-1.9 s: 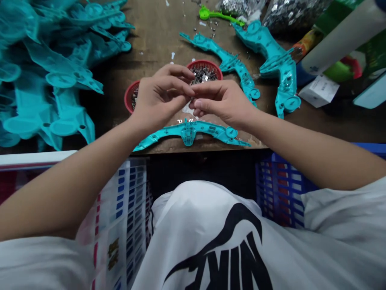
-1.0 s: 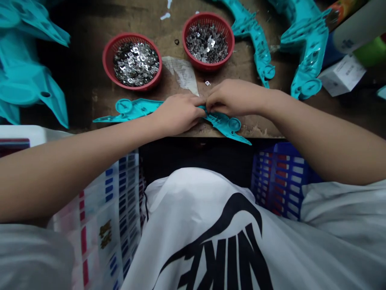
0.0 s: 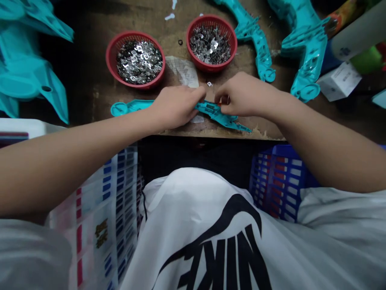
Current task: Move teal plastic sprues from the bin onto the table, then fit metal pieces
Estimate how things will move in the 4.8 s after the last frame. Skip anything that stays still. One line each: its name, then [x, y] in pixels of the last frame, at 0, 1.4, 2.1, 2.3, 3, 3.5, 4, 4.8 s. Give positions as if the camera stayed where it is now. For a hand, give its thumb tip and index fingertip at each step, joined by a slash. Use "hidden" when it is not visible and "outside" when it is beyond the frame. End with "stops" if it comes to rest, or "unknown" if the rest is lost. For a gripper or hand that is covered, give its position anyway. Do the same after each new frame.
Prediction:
small red and yellow screwdriver: [223, 101] [221, 105] [220, 105] [220, 105] [220, 103] [222, 94] [224, 81] [224, 89]
left hand: [195, 109]/[204, 99] [202, 104]/[206, 101] [202, 108]/[206, 103] [205, 108]/[208, 102] [202, 99]/[205, 100] [194, 104]/[198, 103] [204, 94]/[205, 92] [203, 115]/[207, 103]
right hand: [213, 110]/[213, 106] [218, 112]/[214, 109] [218, 112]/[211, 109] [217, 112]/[211, 110] [223, 106]/[218, 107] [222, 97]/[215, 101] [218, 93]/[210, 91] [211, 94]/[205, 95]

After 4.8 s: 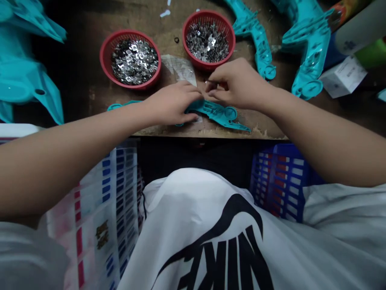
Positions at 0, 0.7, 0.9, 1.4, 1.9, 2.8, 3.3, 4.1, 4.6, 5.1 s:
teal bow-shaped plastic part: [183, 109] [184, 109] [184, 109] [184, 103] [186, 103] stops
left hand: [202, 115]/[206, 102] [202, 112]/[205, 92] [202, 113]/[205, 94] [199, 103]/[203, 80] [196, 106]/[201, 102] [193, 103]/[195, 105] [194, 103]/[202, 90] [193, 104]/[197, 98] [193, 104]/[198, 96] [191, 105]/[197, 99]
right hand: [209, 93]/[203, 94] [205, 104]/[201, 105] [206, 105]/[201, 106] [210, 95]/[206, 92] [208, 104]/[200, 98] [206, 96]/[206, 96] [218, 83]/[212, 80] [218, 106]/[209, 103] unknown

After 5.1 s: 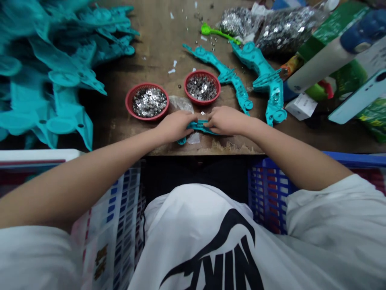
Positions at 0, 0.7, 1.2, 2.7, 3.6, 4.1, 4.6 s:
teal bow-shaped plastic part: [187, 128] [245, 20] [268, 79] stops
left hand: [191, 130]/[195, 125] outside unknown

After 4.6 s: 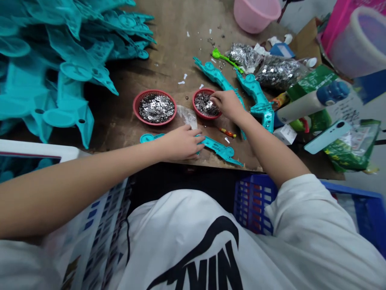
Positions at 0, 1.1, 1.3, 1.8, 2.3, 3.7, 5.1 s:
teal bow-shaped plastic part: hidden [196, 145] [196, 145] [196, 145] [193, 144] [187, 144] [190, 144]
right hand: [210, 101]/[208, 102] [200, 123]/[197, 115] [201, 125]/[196, 116] [213, 107]/[208, 103] [212, 125]/[209, 122] [203, 146]/[207, 142] [209, 142]/[206, 139]

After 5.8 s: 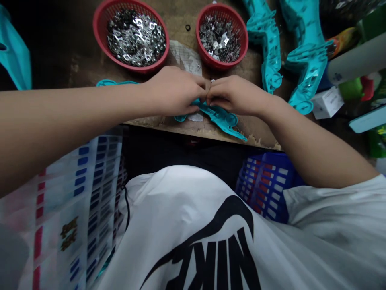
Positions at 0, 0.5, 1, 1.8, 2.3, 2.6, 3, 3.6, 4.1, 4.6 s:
left hand: [198, 110]/[202, 105] [205, 108]/[208, 99] [202, 105]/[205, 98] [200, 105]/[205, 98] [201, 107]/[206, 100] [201, 107]/[207, 98] [199, 111]/[213, 96] [201, 111]/[212, 97] [200, 109]/[209, 97] [202, 106]/[201, 98]
right hand: [207, 112]/[206, 107] [208, 102]/[206, 105] [209, 102]/[202, 105] [206, 101]/[202, 104] [209, 101]/[206, 106] [207, 102]/[204, 105] [208, 103]/[203, 105] stops

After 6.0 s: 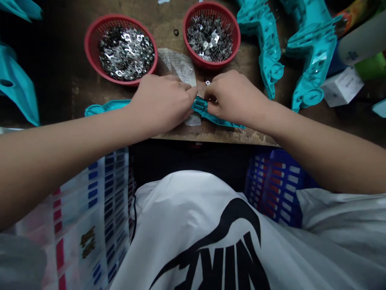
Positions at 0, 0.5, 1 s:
right hand: [206, 104]/[204, 105] [211, 105]/[209, 108] [213, 108]/[212, 106]

